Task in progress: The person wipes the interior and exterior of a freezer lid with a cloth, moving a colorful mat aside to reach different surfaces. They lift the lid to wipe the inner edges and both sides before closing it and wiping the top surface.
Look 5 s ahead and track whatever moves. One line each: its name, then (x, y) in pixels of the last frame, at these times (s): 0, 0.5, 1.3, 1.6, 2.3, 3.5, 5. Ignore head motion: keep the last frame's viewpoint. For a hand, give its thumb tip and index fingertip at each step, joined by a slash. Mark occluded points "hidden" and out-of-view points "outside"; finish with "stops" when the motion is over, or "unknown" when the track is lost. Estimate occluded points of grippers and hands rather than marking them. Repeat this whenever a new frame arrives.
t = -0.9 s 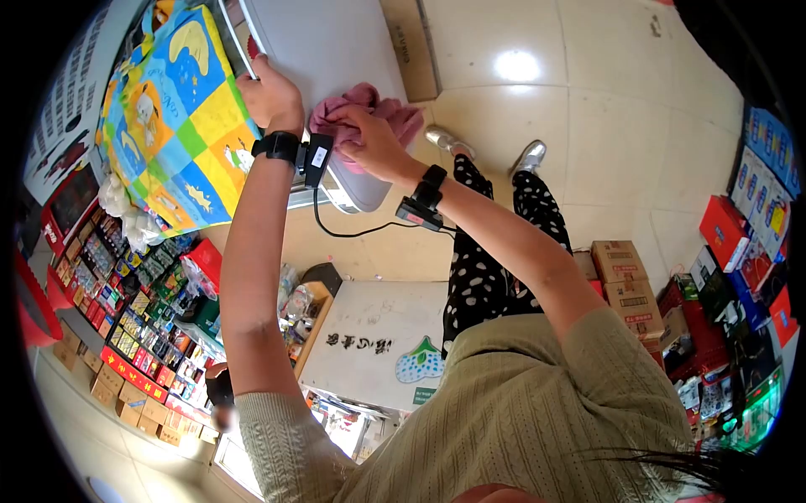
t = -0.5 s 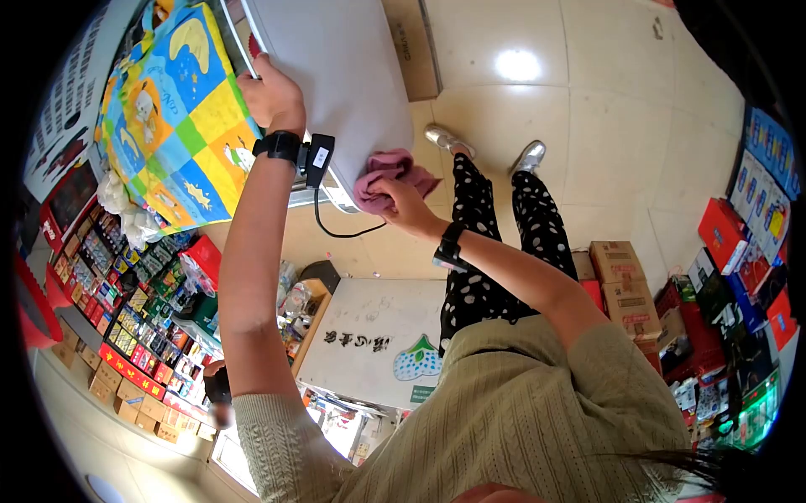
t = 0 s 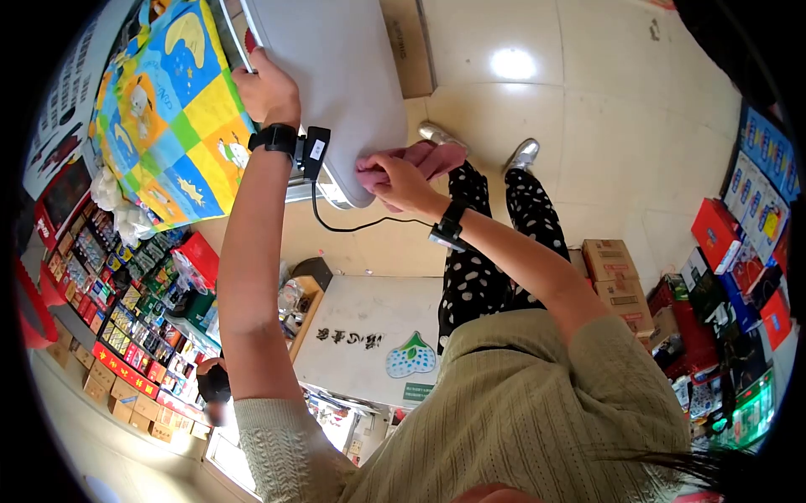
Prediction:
pink cloth: (411, 165) (402, 131) (384, 97) (386, 105) (368, 65) (334, 12) outside
left hand: (256, 47)/(247, 65) (257, 46)/(246, 67) (259, 46)/(248, 65) (259, 48)/(254, 65) (262, 53)/(256, 63) (266, 55)/(257, 64) (268, 68)/(256, 74)
right hand: (376, 182)/(367, 162) (376, 154)/(370, 137) (363, 102)/(350, 75) (364, 145)/(350, 119) (328, 97)/(306, 65) (297, 40)/(287, 25) outside

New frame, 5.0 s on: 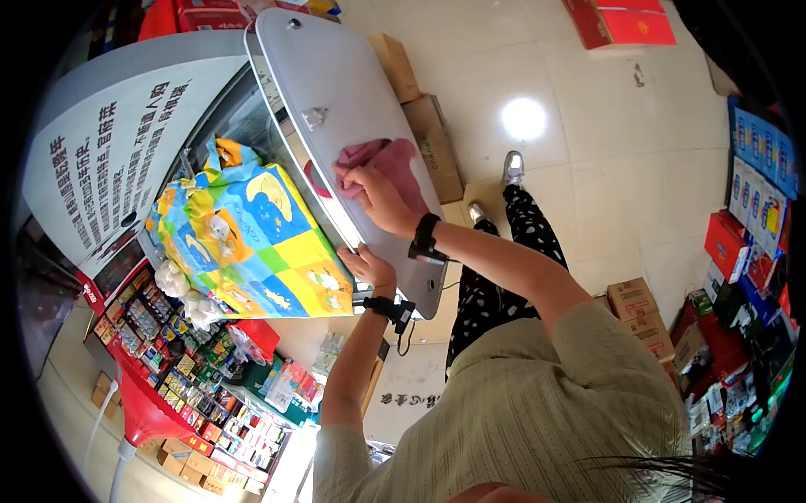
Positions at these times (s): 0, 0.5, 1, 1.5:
pink cloth: (384, 170) (375, 136) (374, 132) (458, 210)
right hand: (359, 186)/(351, 177) (342, 136)/(339, 124) (339, 145)/(337, 135) (452, 193)/(449, 191)

